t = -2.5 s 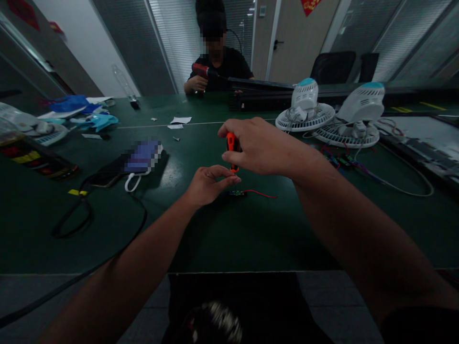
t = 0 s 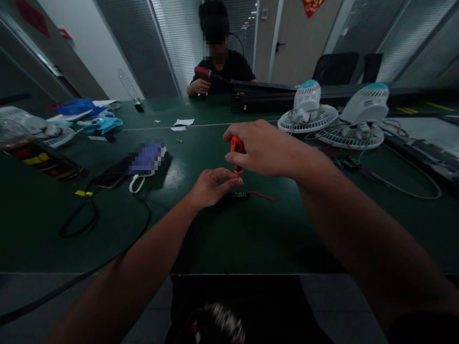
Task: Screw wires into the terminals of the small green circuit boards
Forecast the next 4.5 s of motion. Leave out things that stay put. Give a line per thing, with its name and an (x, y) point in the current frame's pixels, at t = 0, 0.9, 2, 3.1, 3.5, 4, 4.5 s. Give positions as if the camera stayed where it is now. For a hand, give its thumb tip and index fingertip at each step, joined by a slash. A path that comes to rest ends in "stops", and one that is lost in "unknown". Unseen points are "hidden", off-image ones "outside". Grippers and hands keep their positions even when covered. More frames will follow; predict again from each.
orange and black screwdriver: (237, 164) (234, 164) (236, 162) (237, 164) (237, 154) (241, 154) (242, 155)
small green circuit board with wires: (240, 195) (238, 195) (241, 195) (241, 197) (238, 187) (242, 186) (242, 187)
left hand: (240, 182)/(242, 183) (240, 181)/(237, 184) (235, 198)/(235, 196) (238, 198)/(239, 200) (234, 188)/(238, 189) stops
right hand: (229, 154)/(224, 144) (229, 153)/(224, 147) (220, 146)/(231, 143) (221, 144)/(232, 149) (224, 137)/(234, 137) (233, 138)/(235, 129) (231, 133)/(238, 137)

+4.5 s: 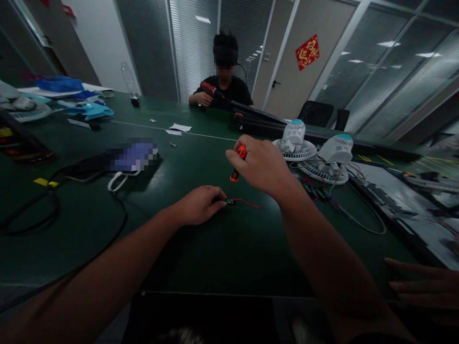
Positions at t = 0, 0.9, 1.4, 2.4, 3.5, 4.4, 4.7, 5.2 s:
orange and black screwdriver: (236, 172) (234, 172) (235, 172) (242, 159) (252, 168) (241, 171) stops
small green circuit board with wires: (229, 202) (230, 202) (230, 201) (224, 162) stops
left hand: (223, 204)/(225, 202) (224, 204)/(225, 203) (224, 204)/(225, 202) (219, 168)/(222, 167) (218, 164)/(222, 161) stops
right hand: (229, 151)/(235, 155) (220, 153)/(230, 153) (231, 158)/(235, 155) (240, 153)/(245, 156) (253, 166)/(256, 169) (244, 172)/(239, 171) stops

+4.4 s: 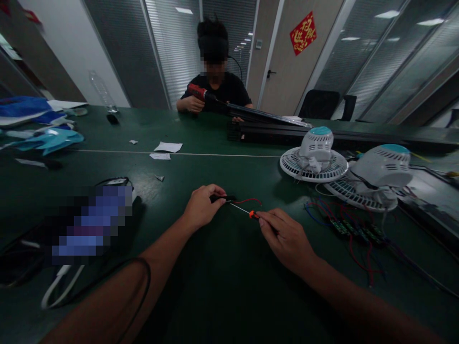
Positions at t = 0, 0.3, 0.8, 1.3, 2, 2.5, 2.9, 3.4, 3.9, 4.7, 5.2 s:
orange and black screwdriver: (257, 216) (258, 217) (259, 214) (257, 217) (281, 211) (336, 223) (334, 220) (336, 222) (251, 281) (320, 289) (270, 299)
small green circuit board with wires: hidden hidden hidden hidden hidden hidden hidden hidden (192, 305) (244, 288) (243, 287)
left hand: (222, 200)/(225, 195) (222, 200)/(225, 196) (223, 199)/(225, 196) (223, 199)/(224, 196) (222, 201)/(225, 197) (252, 236)/(243, 243) (254, 239)/(245, 243) (253, 262)/(245, 264) (186, 308)/(175, 343) (232, 294)/(235, 283) (233, 297)/(235, 285)
right hand: (262, 220)/(253, 214) (263, 222)/(255, 215) (263, 220)/(255, 214) (261, 225)/(252, 216) (289, 216)/(277, 207) (329, 220)/(342, 232) (334, 225)/(336, 227) (331, 228)/(336, 235) (250, 299)/(244, 281) (323, 289)/(323, 244) (254, 293)/(264, 251)

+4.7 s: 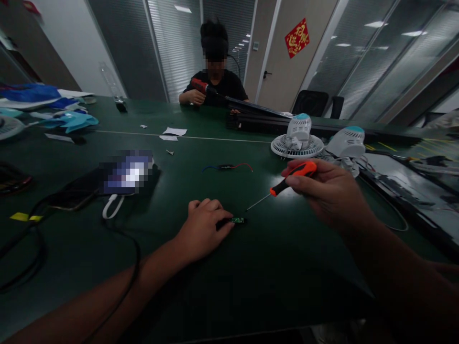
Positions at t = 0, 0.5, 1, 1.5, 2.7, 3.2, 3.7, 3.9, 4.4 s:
orange and black screwdriver: (283, 185) (254, 190) (251, 197) (250, 198) (245, 193) (244, 196) stops
right hand: (282, 179)/(286, 164) (245, 177)/(251, 170) (241, 181)/(247, 176) (239, 182)/(249, 179) (229, 175)/(248, 180) (235, 182)/(238, 180) (241, 185)/(239, 183) (241, 188)/(238, 183) (222, 176)/(235, 180)

